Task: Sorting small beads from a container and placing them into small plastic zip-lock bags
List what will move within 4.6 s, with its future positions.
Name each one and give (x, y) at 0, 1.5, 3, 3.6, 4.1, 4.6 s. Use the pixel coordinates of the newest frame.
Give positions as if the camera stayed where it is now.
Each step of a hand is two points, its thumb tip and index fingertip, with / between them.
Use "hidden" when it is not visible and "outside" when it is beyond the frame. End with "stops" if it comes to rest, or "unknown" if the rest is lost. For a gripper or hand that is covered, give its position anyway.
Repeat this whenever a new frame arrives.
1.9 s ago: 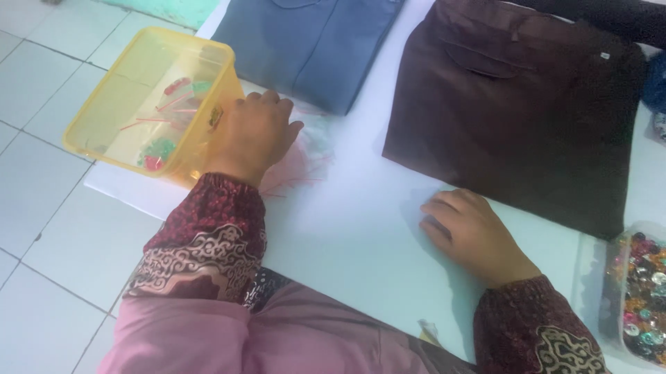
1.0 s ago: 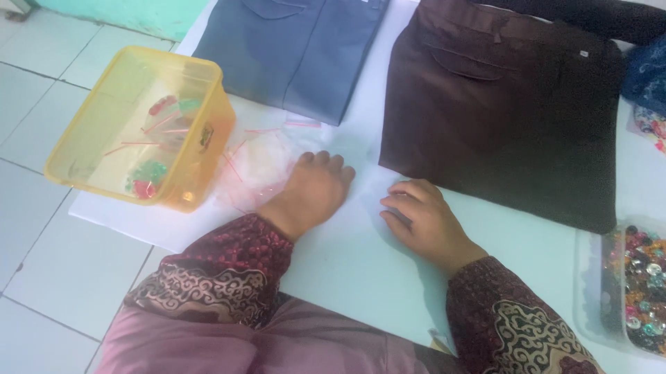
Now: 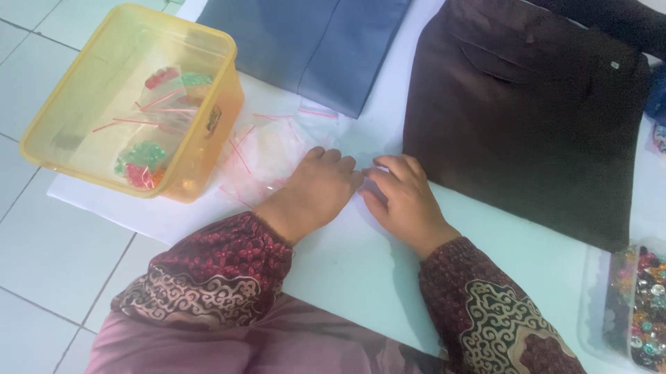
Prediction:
left hand: (341, 185)/(342, 191) (304, 223)/(298, 190) (341, 282)/(354, 251) (354, 284)/(370, 255) (479, 355)/(514, 338) (576, 368)/(628, 351)
right hand: (365, 192)/(367, 177) (365, 199)/(363, 192) (401, 236)/(410, 249) (414, 255)/(417, 272) (588, 339)/(581, 336) outside/(632, 340)

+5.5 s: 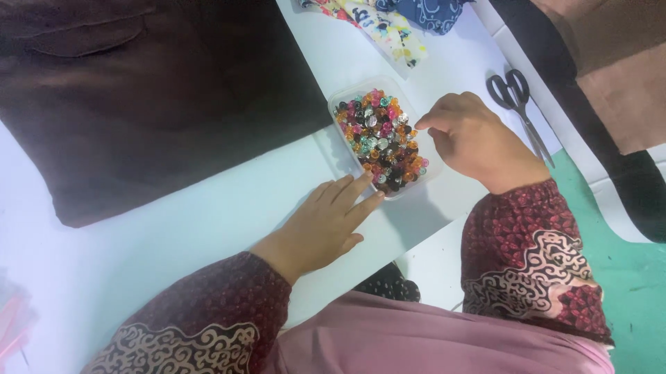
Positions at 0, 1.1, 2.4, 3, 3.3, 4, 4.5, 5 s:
left hand: (360, 236)/(382, 193) (363, 211)/(365, 205) (358, 207)/(350, 213) (354, 210)/(352, 212) (355, 211)/(352, 210) (354, 209)/(349, 209) (364, 179)/(364, 178) (342, 178)/(345, 170)
right hand: (432, 129)/(415, 126) (362, 203)/(358, 196) (385, 131)/(371, 119) (394, 149)/(385, 128) (382, 168)/(377, 154) (387, 166)/(378, 152) (400, 161)/(395, 149) (380, 175)/(378, 168)

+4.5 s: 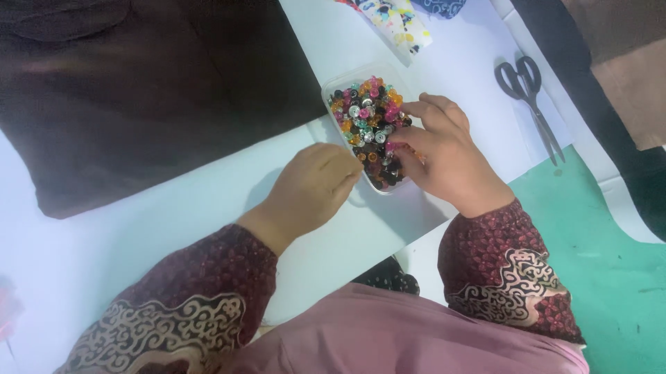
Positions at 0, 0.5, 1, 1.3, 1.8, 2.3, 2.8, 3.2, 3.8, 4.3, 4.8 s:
pink button: hidden hidden (396, 144) (368, 153) (243, 225) (200, 233) (194, 235) (190, 235) (183, 237) stops
pink button: hidden hidden hidden hidden (392, 146) (258, 217) (234, 223) (217, 226) (192, 232) stops
left hand: (358, 171)/(358, 170) (335, 170)/(338, 161) (400, 153)/(401, 135) (365, 158)/(368, 146) (239, 230)/(245, 223) (195, 235)/(202, 234) (190, 238)/(187, 230) (217, 253)/(216, 233) (363, 189)/(363, 170) (384, 113)/(380, 117) (378, 116)/(375, 113)
right hand: (399, 152)/(393, 139) (375, 167)/(373, 159) (397, 149)/(402, 140) (392, 151)/(395, 129) (399, 151)/(390, 138) (270, 209)/(257, 209) (200, 235)/(199, 225) (251, 225)/(246, 214) (397, 120)/(382, 111) (403, 117)/(398, 115) (390, 120)/(379, 114)

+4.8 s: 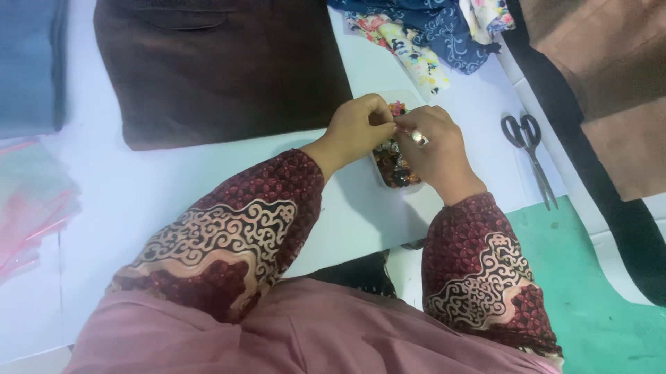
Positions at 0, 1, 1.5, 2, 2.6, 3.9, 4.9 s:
pink button: (396, 127) (219, 186) (221, 194) (217, 193) hidden (221, 197) (221, 197)
pink button: (403, 131) (229, 185) (235, 191) (240, 186) hidden (243, 191) (243, 191)
left hand: (393, 127)/(392, 124) (209, 191)/(211, 182) (212, 198)/(216, 190) (212, 196)/(217, 185) (256, 231)/(261, 213) (380, 214)/(403, 185) (376, 181)/(381, 182)
right hand: (402, 130)/(395, 122) (232, 190)/(219, 187) (230, 192)/(225, 189) (232, 191)/(231, 184) (259, 200)/(267, 201) (432, 164)/(431, 162) (373, 182)/(370, 170)

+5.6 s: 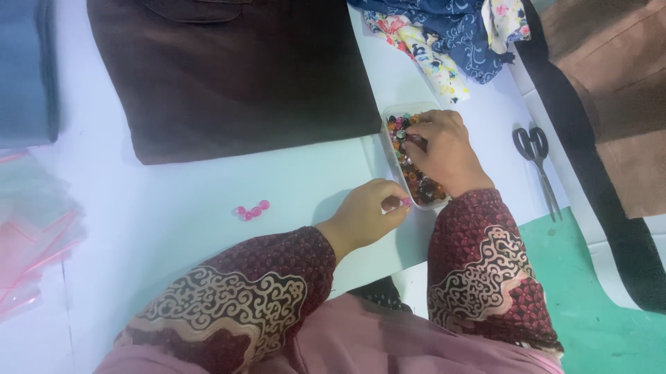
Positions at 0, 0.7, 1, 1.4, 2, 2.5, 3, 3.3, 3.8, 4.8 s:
pink button: (406, 202) (407, 203) (407, 205) (406, 207) (272, 176) (229, 194) (229, 198) (227, 206) (224, 218) (226, 216)
pink button: hidden hidden hidden (412, 141) (282, 176) (240, 191) (246, 201) (245, 198) (249, 204) (252, 208)
left hand: (406, 208)/(407, 200) (408, 210)/(407, 202) (406, 210)/(406, 203) (405, 212)/(407, 205) (271, 186)/(272, 174) (228, 198)/(228, 191) (217, 200)/(224, 193) (217, 200)/(224, 199) (211, 202)/(225, 208) (213, 194)/(229, 197)
right hand: (408, 143)/(408, 132) (417, 144)/(410, 135) (419, 145)/(410, 137) (417, 145)/(411, 137) (288, 181)/(275, 179) (248, 195)/(238, 192) (261, 186)/(250, 185) (258, 185)/(243, 193) (263, 189)/(248, 200) (271, 184)/(249, 196)

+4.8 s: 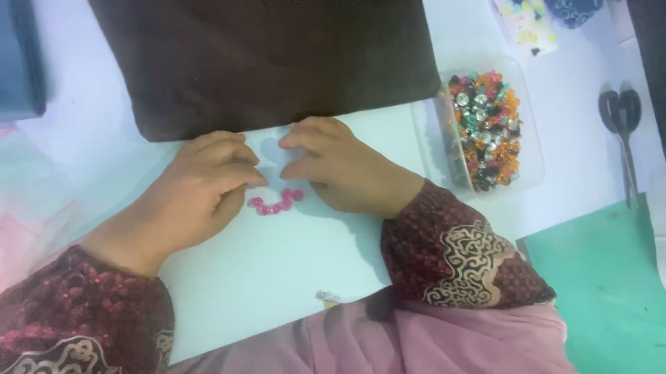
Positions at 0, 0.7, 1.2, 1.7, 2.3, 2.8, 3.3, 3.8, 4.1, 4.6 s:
pink button: hidden hidden hidden hidden hidden hidden hidden (279, 169) (266, 181) (269, 194)
pink button: hidden hidden hidden hidden hidden (527, 165) (549, 152) (338, 170) (296, 179) hidden
left hand: (245, 179)/(263, 184) (432, 239)/(444, 223) (497, 169)/(486, 176) (475, 155)/(475, 152) (472, 158)/(471, 149) (482, 153)/(481, 149) (503, 152)/(494, 151) (275, 170)/(279, 169) (264, 181)/(267, 181) (264, 189)/(258, 195)
right hand: (310, 167)/(286, 182) (553, 163)/(541, 157) (564, 164)/(532, 170) (563, 155)/(543, 156) (546, 173)/(543, 173) (529, 173)/(531, 168) (541, 158)/(541, 144) (341, 173)/(333, 178) (299, 177)/(286, 179) (297, 179)/(290, 181)

